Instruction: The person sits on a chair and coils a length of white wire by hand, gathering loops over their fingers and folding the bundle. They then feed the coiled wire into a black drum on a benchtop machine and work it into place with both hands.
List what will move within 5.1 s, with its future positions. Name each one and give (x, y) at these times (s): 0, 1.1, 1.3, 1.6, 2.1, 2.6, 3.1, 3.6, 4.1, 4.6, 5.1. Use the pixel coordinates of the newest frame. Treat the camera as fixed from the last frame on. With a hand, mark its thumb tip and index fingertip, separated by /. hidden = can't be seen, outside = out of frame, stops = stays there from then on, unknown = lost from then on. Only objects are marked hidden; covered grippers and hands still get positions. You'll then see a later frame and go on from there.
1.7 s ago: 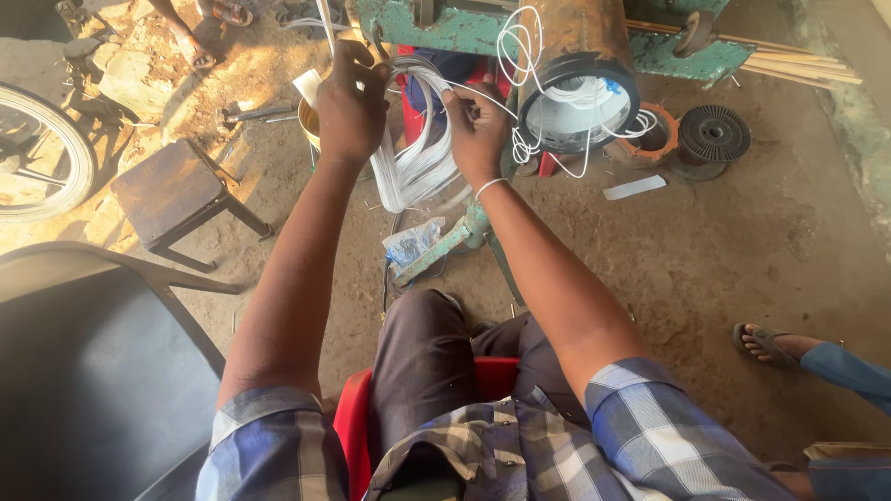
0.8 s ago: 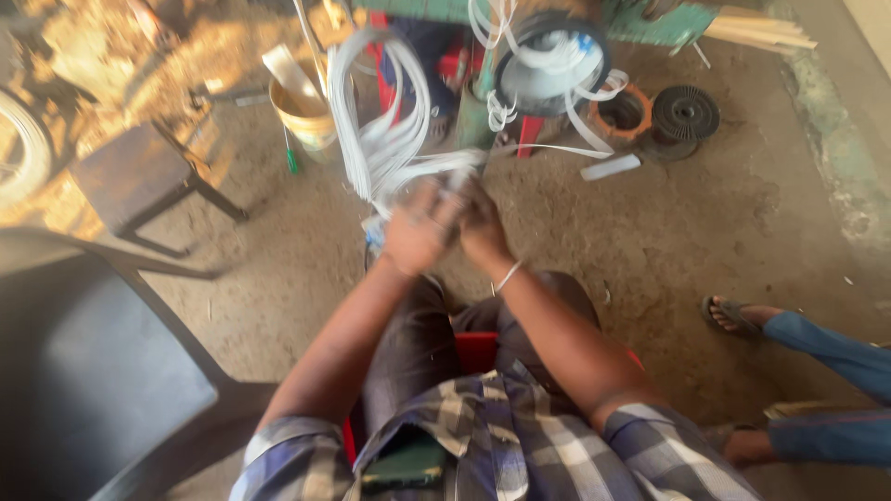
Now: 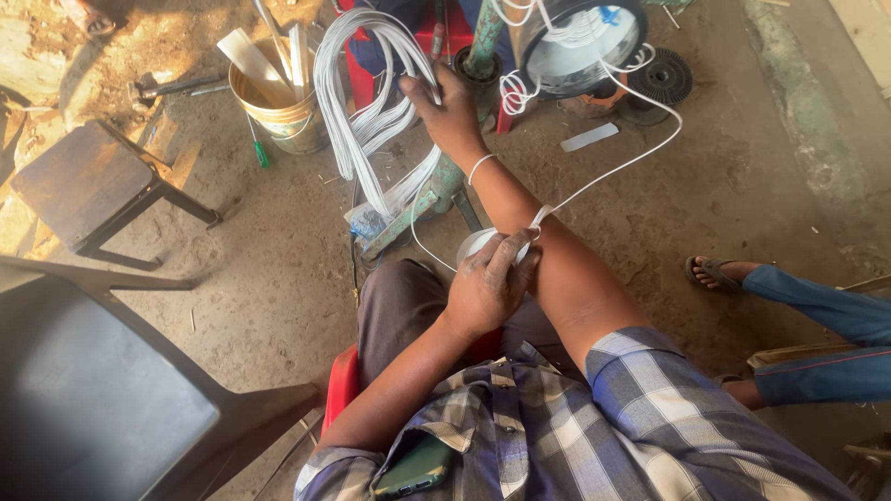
white wire coil tied with a knot: (490, 242) (495, 292) (495, 292) (495, 292) (495, 292) (495, 292) (495, 292) (495, 292) (494, 386) (408, 202) (569, 222)
large bundle of white wire loops: (373, 111) (354, 136) (333, 159) (323, 157) (311, 118) (313, 109) (314, 63) (285, 64) stops
left hand: (537, 260)/(531, 231) (288, 235)/(261, 168) (371, 226)/(364, 186) (285, 241)/(292, 211) (238, 203)/(220, 176) (263, 144)/(258, 128) outside (350, 111)/(328, 22) (537, 414)/(580, 414) (706, 413)/(738, 394) (650, 402)/(719, 386)
right hand: (384, 59)/(401, 64) (413, 123)/(422, 136) (362, 154)/(367, 152) (349, 128)/(355, 127) (339, 145)/(342, 165) (338, 104)/(357, 137) (337, 76)/(341, 29) (314, 204)/(306, 187) (328, 383)/(298, 362) (810, 369)/(707, 289) (730, 310)/(701, 247)

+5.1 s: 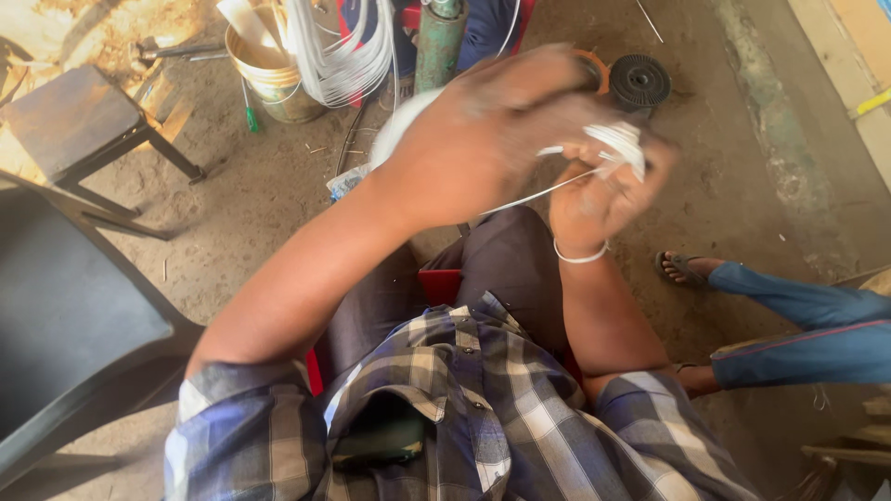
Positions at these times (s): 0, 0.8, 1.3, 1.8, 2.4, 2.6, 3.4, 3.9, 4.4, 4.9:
white wire coil tied with a knot: (543, 139) (472, 275) (493, 249) (515, 242) (416, 235) (409, 237) (441, 276) (410, 275) (362, 268) (324, 239)
left hand: (560, 158)/(586, 122) (489, 173)/(505, 145) (508, 163)/(498, 153) (546, 257)/(578, 209) (243, 178)/(308, 103) (227, 166)/(313, 122) (325, 208)/(412, 199) (264, 191)/(379, 189) (215, 186)/(296, 190) (67, 159)/(203, 194)
right hand: (625, 158)/(616, 128) (520, 159)/(510, 148) (527, 159)/(526, 142) (520, 193)/(584, 81) (476, 286)/(498, 217) (470, 291)/(479, 232) (436, 247)/(409, 226) (379, 226)/(368, 216) (349, 220)/(355, 225) (378, 219)/(387, 237)

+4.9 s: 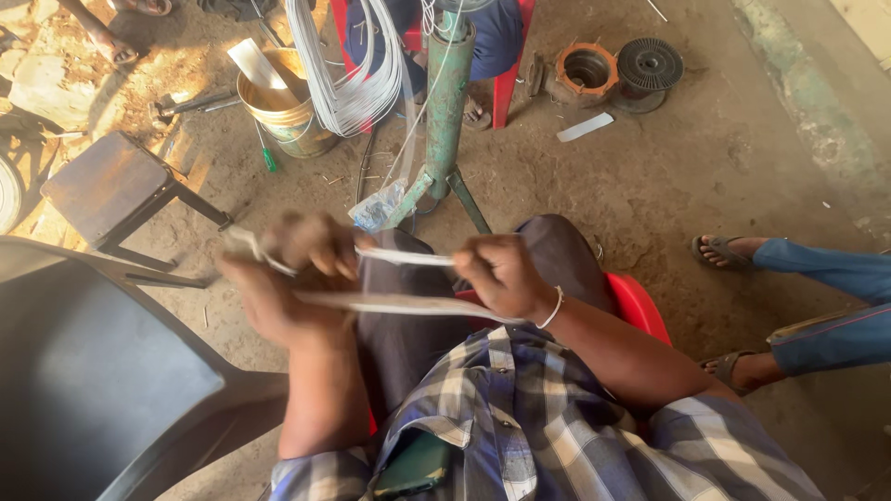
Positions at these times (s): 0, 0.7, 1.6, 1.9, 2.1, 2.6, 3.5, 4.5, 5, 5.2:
white wire coil tied with a knot: (397, 283) (430, 252) (538, 249) (568, 259) (564, 250) (578, 202) (620, 168) (662, 148) (621, 152) (611, 149)
left hand: (219, 264)/(322, 272) (231, 194)/(310, 151) (560, 198)/(549, 184) (593, 196)/(579, 196) (613, 198)/(590, 199) (558, 190)/(569, 209) (671, 158)/(645, 164) (600, 197)/(574, 205) (519, 218)/(524, 222) (528, 216)/(515, 183)
right hand: (459, 263)/(465, 277) (514, 303)/(509, 266) (584, 207)/(565, 186) (593, 187)/(574, 193) (608, 183)/(591, 190) (645, 141)/(624, 143) (728, 117)/(692, 136) (771, 73)/(737, 106) (790, 52)/(743, 82) (816, 55)/(760, 81)

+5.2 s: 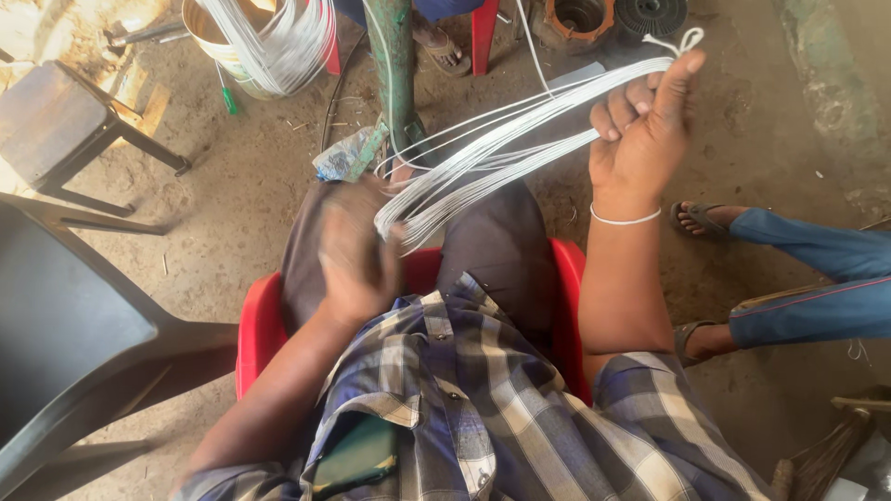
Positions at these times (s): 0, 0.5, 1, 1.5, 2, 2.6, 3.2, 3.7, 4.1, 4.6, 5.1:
white wire coil tied with a knot: (508, 150) (490, 142) (413, 161) (467, 149) (467, 144) (495, 132) (460, 220) (456, 157) (442, 191) (441, 110) (415, 123)
left hand: (397, 226)/(383, 193) (427, 204)/(398, 161) (485, 166)/(470, 151) (471, 176)/(457, 180) (491, 180)/(465, 187) (462, 193)/(434, 211) (479, 171)/(449, 203) (458, 147)/(460, 137) (448, 138)/(466, 188) (424, 118)/(432, 137) (417, 102)/(436, 122)
right hand: (699, 70)/(654, 90) (657, 75)/(617, 98) (568, 83)/(541, 113) (629, 60)/(595, 89) (636, 62)/(601, 93) (666, 50)/(630, 85) (496, 170)/(491, 152) (479, 135)/(471, 121) (483, 118)/(468, 105) (465, 88)/(444, 83) (470, 76)/(447, 79)

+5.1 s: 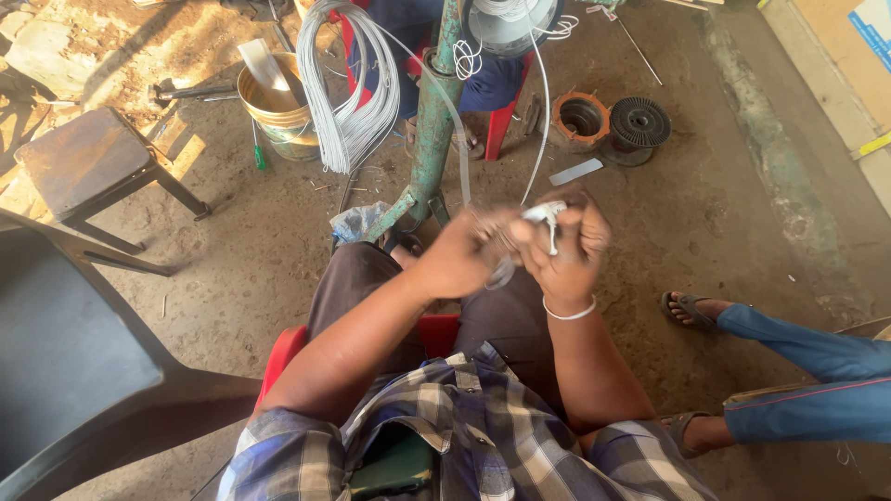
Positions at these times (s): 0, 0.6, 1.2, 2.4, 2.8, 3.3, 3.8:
white wire coil tied with a knot: (522, 244) (511, 244) (520, 209) (503, 253) (495, 222) (469, 194) (472, 194)
left hand: (537, 233)/(544, 246) (512, 199)/(524, 208) (524, 204)/(525, 205) (520, 206)/(533, 222) (459, 171)/(481, 188) (408, 137)/(433, 156) (420, 126)/(444, 143)
right hand: (572, 214)/(545, 209) (551, 212)/(525, 208) (547, 207)/(539, 188) (551, 216)/(516, 216) (518, 219)/(501, 239) (506, 222)/(503, 246) (516, 219)/(508, 210)

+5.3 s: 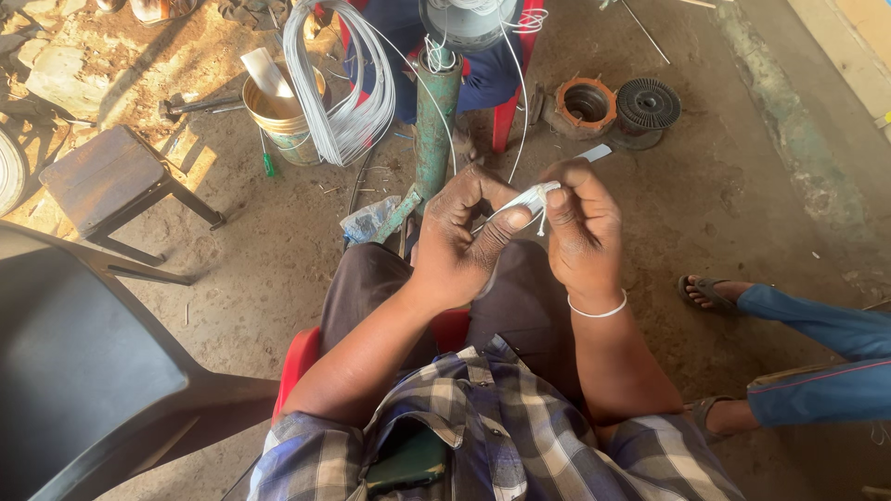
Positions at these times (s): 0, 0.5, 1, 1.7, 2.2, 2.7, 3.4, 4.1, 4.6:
white wire coil tied with a knot: (518, 216) (507, 251) (504, 257) (489, 228) (478, 210) (500, 236) (538, 239) (549, 268) (565, 265)
left hand: (523, 214)/(514, 210) (511, 214)/(518, 228) (505, 203)/(521, 222) (451, 185)/(477, 194) (408, 151)/(441, 168) (503, 214)/(513, 217) (563, 211)/(562, 208) (540, 250)/(539, 256) (572, 264)/(565, 251)
right hand: (556, 198)/(550, 186) (547, 212)/(531, 208) (542, 222)/(515, 217) (507, 224)/(495, 236) (510, 237)/(494, 244) (537, 230)/(533, 198) (580, 219)/(551, 224) (620, 226)/(591, 220) (624, 239)/(585, 223)

